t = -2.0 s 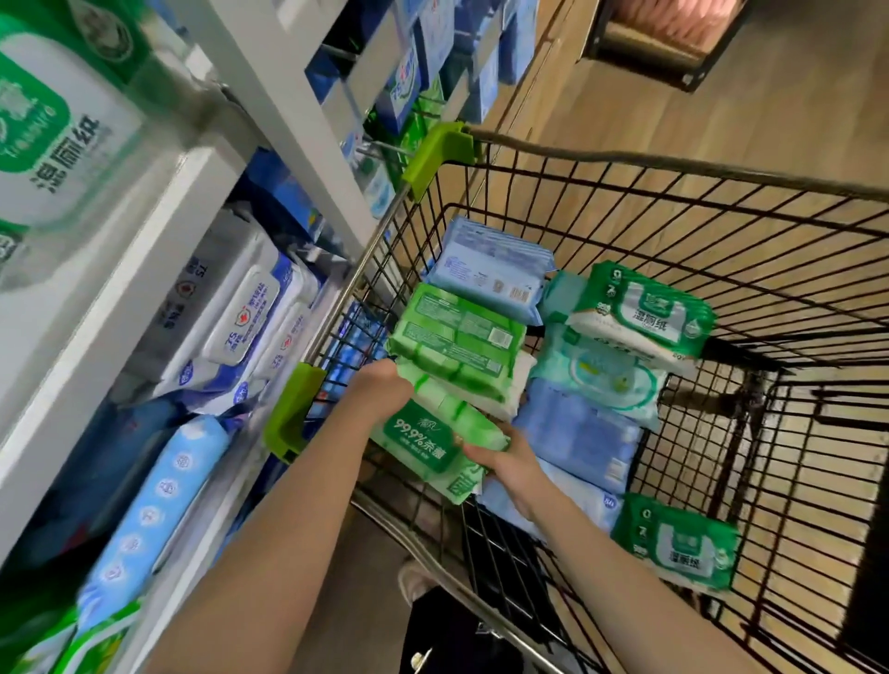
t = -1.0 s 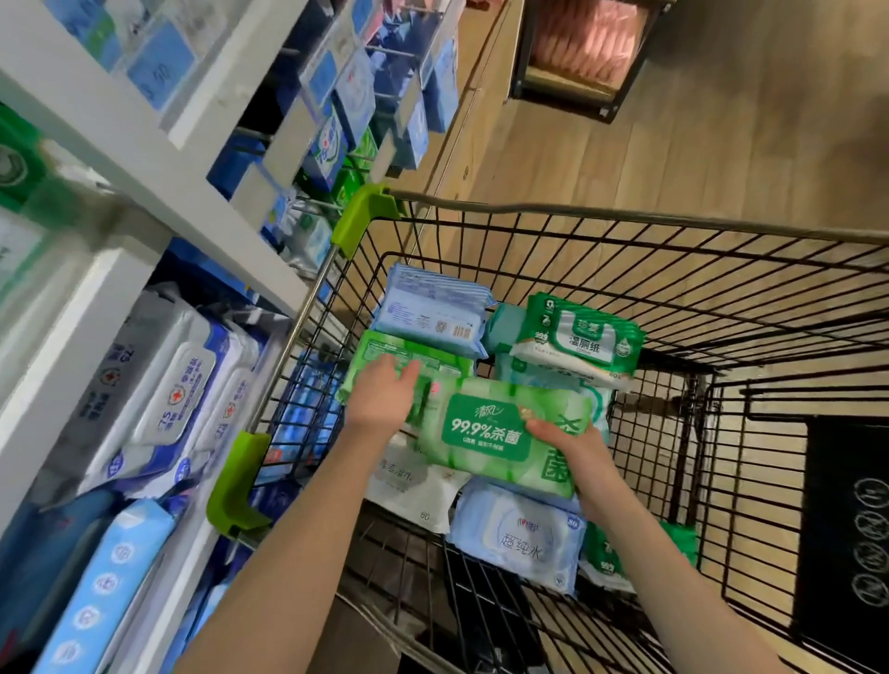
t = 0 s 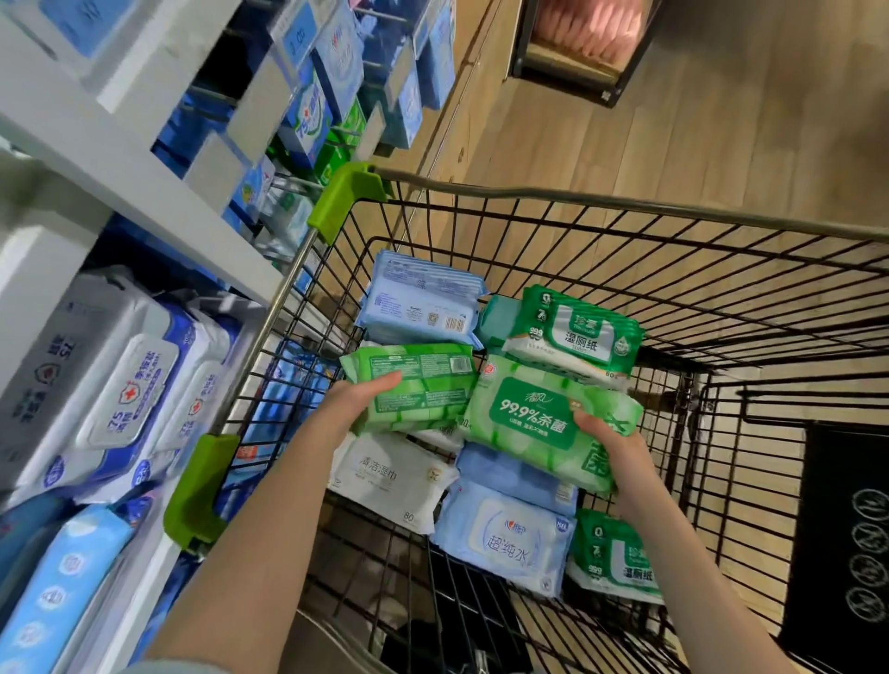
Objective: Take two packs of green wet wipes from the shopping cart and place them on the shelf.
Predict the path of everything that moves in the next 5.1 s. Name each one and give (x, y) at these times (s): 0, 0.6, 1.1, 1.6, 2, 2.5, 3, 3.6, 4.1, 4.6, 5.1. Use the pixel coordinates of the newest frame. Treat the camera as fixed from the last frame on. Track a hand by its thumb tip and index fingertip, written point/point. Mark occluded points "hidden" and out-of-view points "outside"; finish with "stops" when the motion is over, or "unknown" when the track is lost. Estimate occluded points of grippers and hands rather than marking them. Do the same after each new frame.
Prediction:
light green wet wipes pack: (549, 421) (547, 426) (502, 468) outside hidden hidden hidden hidden hidden hidden hidden
light green wet wipes pack: (410, 386) (407, 384) (257, 478) outside hidden hidden hidden hidden hidden hidden hidden
left hand: (407, 367)/(366, 381) (416, 381)/(352, 377) (278, 507)/(143, 482) unknown
right hand: (568, 416)/(578, 406) (562, 427)/(583, 400) (525, 552)/(565, 435) unknown

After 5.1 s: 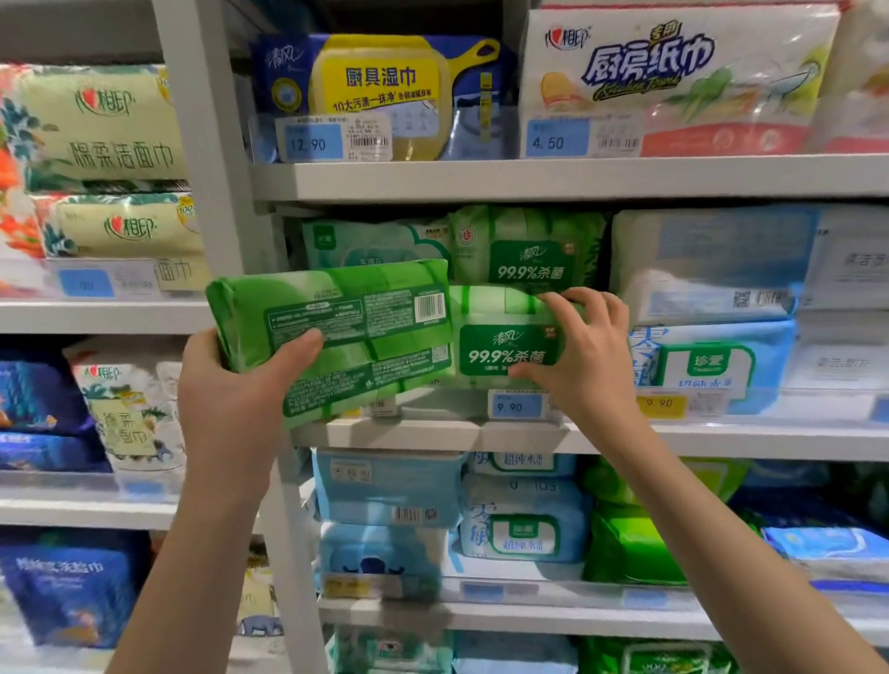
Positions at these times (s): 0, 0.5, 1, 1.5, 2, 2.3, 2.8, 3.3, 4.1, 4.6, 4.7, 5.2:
light green wet wipes pack: (511, 342) (523, 362) (535, 362) (530, 371) stops
light green wet wipes pack: (335, 336) (350, 347) (353, 340) (363, 297) (448, 288) (520, 279) (521, 277) (523, 276) stops
left hand: (311, 332)/(269, 318) (334, 339)/(297, 321) (338, 333)/(292, 308) (370, 311)/(299, 274) (441, 299)/(390, 264) (493, 277)/(461, 246) (500, 275)/(463, 276) (507, 298)/(472, 278) (482, 324)/(445, 273) (497, 360)/(465, 319) (508, 365)/(490, 338) (847, 571)/(852, 557)
right hand: (511, 370)/(548, 300) (530, 376)/(554, 324) (500, 343)/(502, 319) (493, 304)/(491, 263) (537, 298)/(534, 259) (592, 296)/(591, 270) (562, 311)/(614, 251) (566, 309)/(617, 253) (568, 322)/(596, 271) (576, 361)/(588, 320) (599, 369)/(600, 341) outside

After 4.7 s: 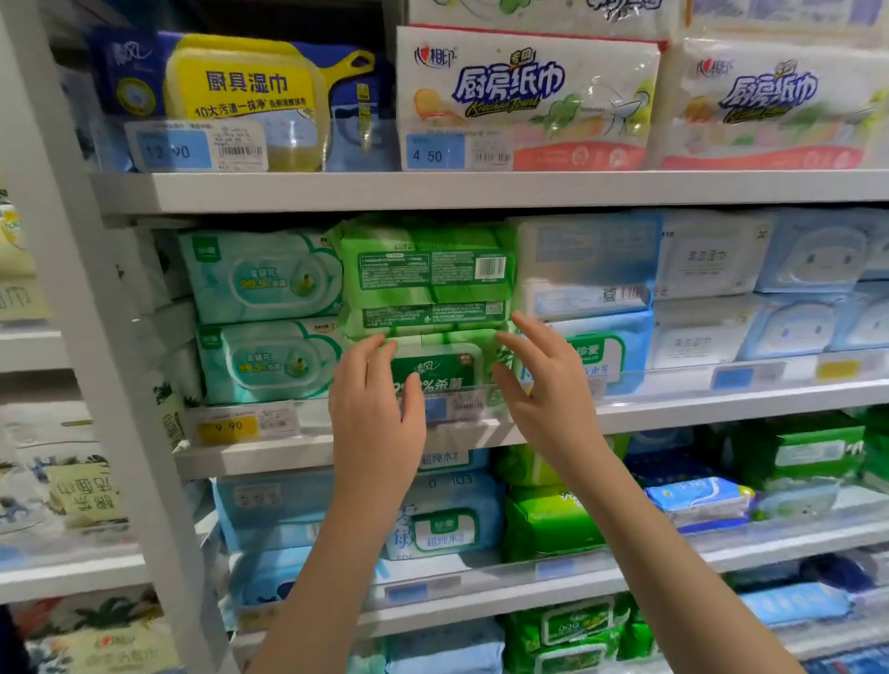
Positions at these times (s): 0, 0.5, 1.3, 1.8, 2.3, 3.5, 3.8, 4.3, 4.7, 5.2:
left hand: (409, 371)/(391, 346) (696, 519)/(700, 507) outside outside outside outside outside outside outside outside
right hand: (495, 367)/(496, 340) (783, 546)/(770, 545) outside outside outside outside outside outside outside outside

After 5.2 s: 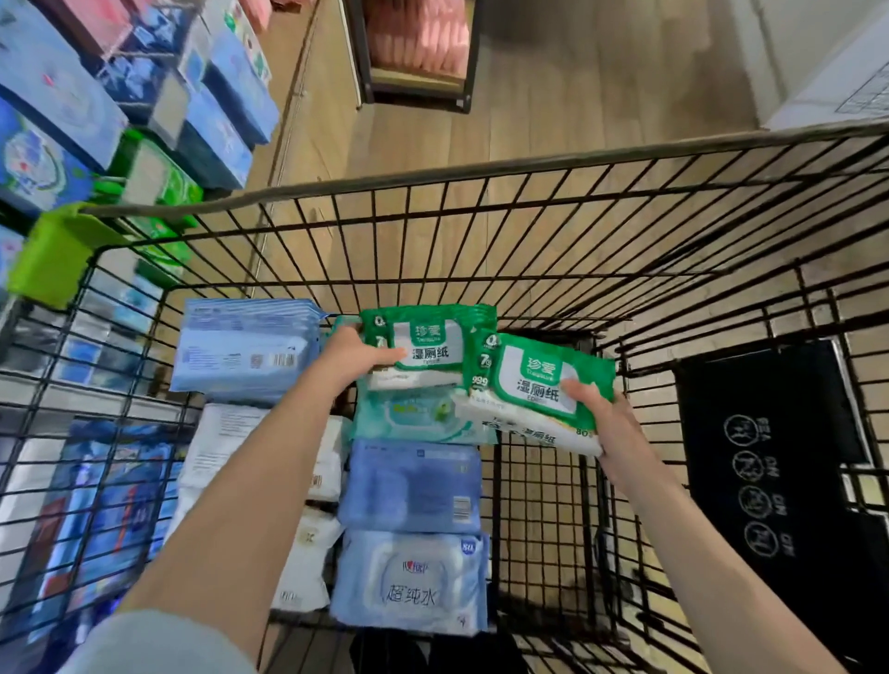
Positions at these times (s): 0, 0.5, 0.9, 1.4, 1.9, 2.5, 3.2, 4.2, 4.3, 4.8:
dark green and white wet wipes pack: (539, 391) (546, 411) (502, 443) (532, 466) (532, 469) (518, 543) hidden hidden hidden hidden
dark green and white wet wipes pack: (428, 345) (404, 355) (382, 413) (403, 434) (398, 442) (248, 564) hidden hidden hidden hidden
left hand: (409, 355)/(384, 346) (425, 376)/(369, 346) (421, 438)/(375, 405) (396, 434)/(362, 426) (393, 435)/(360, 422) (228, 573)/(165, 561) unknown
right hand: (557, 382)/(570, 378) (562, 409)/(574, 399) (511, 444)/(537, 430) (534, 459)/(571, 455) (533, 469)/(570, 455) (538, 568)/(559, 466) unknown

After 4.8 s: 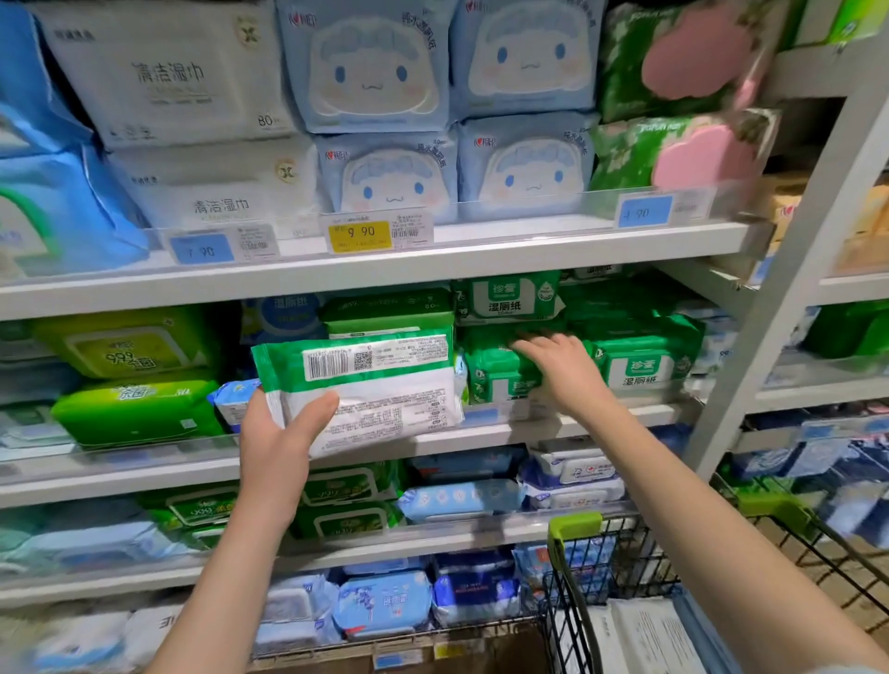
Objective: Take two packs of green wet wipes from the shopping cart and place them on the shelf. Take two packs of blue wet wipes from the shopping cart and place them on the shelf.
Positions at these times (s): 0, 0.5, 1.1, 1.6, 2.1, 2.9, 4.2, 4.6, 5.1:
dark green and white wet wipes pack: (511, 371) (544, 369) (544, 369) (544, 369) (544, 369) (544, 369) hidden hidden hidden
dark green and white wet wipes pack: (361, 389) (416, 381) (539, 330) (530, 316) (532, 310) (526, 308) hidden hidden hidden
left hand: (336, 394)/(318, 367) (398, 380)/(338, 351) (509, 350)/(476, 352) (515, 355)/(457, 311) (531, 354)/(480, 306) (524, 369)/(484, 328) outside outside outside
right hand: (554, 367)/(514, 332) (513, 367)/(500, 364) (583, 345)/(578, 332) (560, 330)/(568, 326) (557, 330)/(579, 332) (557, 363)/(587, 322) outside outside outside

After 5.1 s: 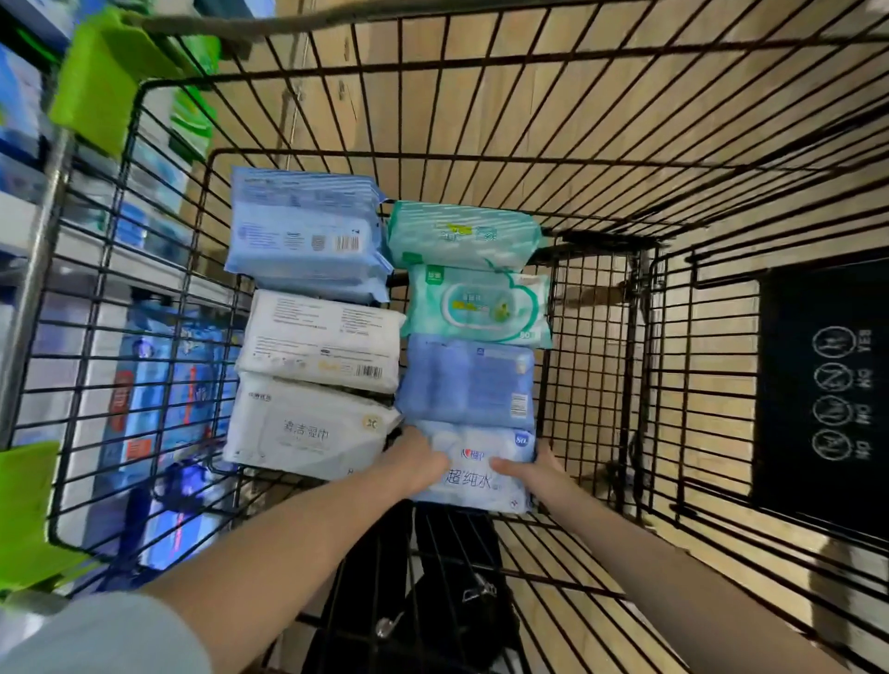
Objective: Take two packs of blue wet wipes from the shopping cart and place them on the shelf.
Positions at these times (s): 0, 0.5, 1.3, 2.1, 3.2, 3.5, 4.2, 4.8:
blue wet wipes pack: (469, 466) (479, 475) (465, 355) (501, 327) (601, 394) (600, 393) (610, 385) (615, 385)
blue wet wipes pack: (467, 382) (467, 382) (467, 382) (467, 382) (487, 387) (485, 386) (499, 389) (515, 394)
left hand: (450, 464)/(421, 437) (469, 454)/(446, 441) (447, 295)/(435, 292) (471, 303)/(435, 288) (470, 364)/(423, 362) (473, 374)/(417, 368) (496, 375)/(439, 368) (512, 377)/(468, 361)
right hand: (487, 469)/(511, 448) (514, 482)/(527, 451) (493, 414)/(518, 379) (506, 356)/(524, 342) (630, 408)/(619, 388) (627, 401)/(626, 387) (643, 375)/(649, 373) (634, 380)/(657, 373)

